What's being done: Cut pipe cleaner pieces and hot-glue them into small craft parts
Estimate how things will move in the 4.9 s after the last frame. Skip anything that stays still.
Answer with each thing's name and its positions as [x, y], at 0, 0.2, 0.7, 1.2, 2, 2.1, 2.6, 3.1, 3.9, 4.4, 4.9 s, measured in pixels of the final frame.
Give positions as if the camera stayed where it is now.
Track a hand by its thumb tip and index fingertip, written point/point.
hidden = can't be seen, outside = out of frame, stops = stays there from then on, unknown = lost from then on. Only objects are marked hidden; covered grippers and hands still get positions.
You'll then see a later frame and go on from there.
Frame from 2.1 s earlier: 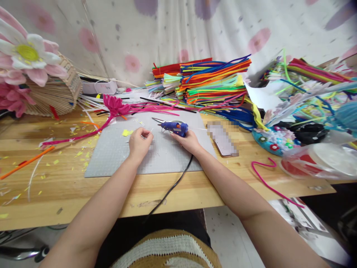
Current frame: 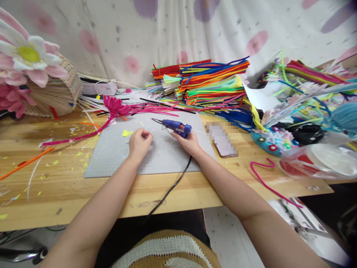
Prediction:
blue hot glue gun: [178, 127] [180, 124] [176, 129] [175, 129] [173, 131] [173, 131] [173, 132] [175, 129] [173, 132] [175, 130] [188, 122]
right hand: [172, 132]/[174, 131] [175, 130]/[176, 130] [170, 134]/[171, 134] [170, 135]/[172, 136] [168, 137]/[170, 138] [168, 138]/[170, 138] [168, 137]/[170, 137] [170, 135]/[173, 137] [169, 139]/[169, 135] [170, 137]/[172, 135] [182, 126]/[185, 132]

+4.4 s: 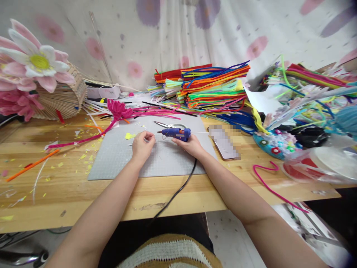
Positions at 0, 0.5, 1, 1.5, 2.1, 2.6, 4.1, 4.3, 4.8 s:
blue hot glue gun: [177, 133] [190, 125] [200, 121] [200, 125] stops
short thin white stem: [154, 135] [153, 133] [148, 131] [136, 127] [116, 131] [121, 133] stops
left hand: [153, 137]/[154, 138] [154, 135]/[153, 135] [149, 132]/[147, 132] [137, 128]/[135, 128] [118, 132]/[116, 132] [122, 133]/[120, 134] [123, 134]/[121, 134] [124, 135]/[123, 135] [121, 134]/[120, 135]
right hand: [172, 139]/[174, 138] [184, 129]/[187, 135] [194, 125]/[198, 126] [225, 139]/[230, 134] [234, 152]/[238, 146] [244, 136]/[243, 137] [231, 150]/[234, 143] [210, 144]/[210, 140] [140, 137]/[142, 136]

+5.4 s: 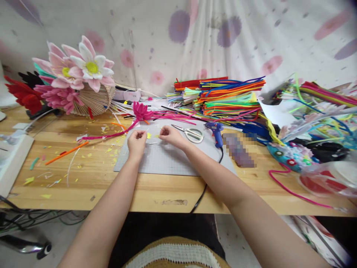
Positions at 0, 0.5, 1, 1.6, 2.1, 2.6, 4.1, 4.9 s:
short thin white stem: [146, 133] [162, 144] [163, 146] [164, 146] [164, 146] [164, 145] [165, 142] [165, 141]
small yellow craft piece: [160, 136] [171, 140] [169, 141] [166, 147] [167, 146] [167, 145] [166, 142] [166, 140]
left hand: [147, 133]/[146, 133] [161, 145]/[162, 145] [161, 148]/[162, 148] [161, 149]/[163, 149] [161, 149]/[163, 149] [161, 148]/[163, 148] [167, 142]/[162, 136] [168, 142]/[161, 134]
right hand: [159, 137]/[160, 136] [173, 139]/[170, 139] [169, 143]/[166, 142] [168, 147]/[163, 143] [168, 147]/[163, 141] [167, 150]/[164, 140] [166, 144]/[167, 134] [166, 141]/[169, 132]

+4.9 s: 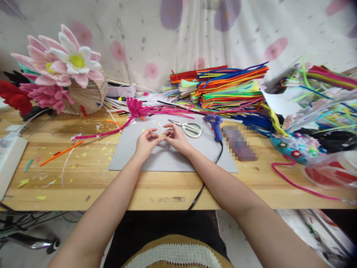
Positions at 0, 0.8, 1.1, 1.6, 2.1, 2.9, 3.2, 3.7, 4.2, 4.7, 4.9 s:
left hand: [164, 138]/[157, 130] [162, 137]/[152, 126] [162, 136]/[151, 125] [163, 137]/[153, 125] [157, 132]/[159, 135] [161, 136]/[157, 131] [160, 136]/[155, 130] [162, 132]/[157, 126] [163, 131]/[157, 126] [162, 131]/[156, 127] [161, 131]/[155, 128]
right hand: [161, 137]/[165, 128] [161, 137]/[164, 129] [161, 137]/[164, 128] [162, 137]/[165, 128] [163, 137]/[157, 134] [161, 137]/[165, 127] [161, 136]/[166, 127] [163, 131]/[169, 124] stops

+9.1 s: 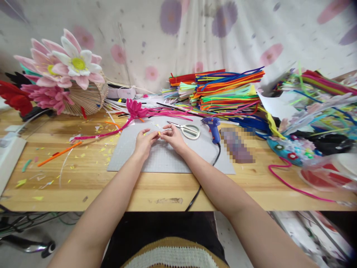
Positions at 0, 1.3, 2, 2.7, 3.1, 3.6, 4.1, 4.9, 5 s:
left hand: [157, 132]/[149, 129] [159, 133]/[150, 126] [160, 134]/[148, 125] [159, 134]/[154, 128] [160, 134]/[151, 132] [158, 133]/[154, 124] [159, 133]/[155, 124] [161, 133]/[156, 127] [161, 133]/[156, 127]

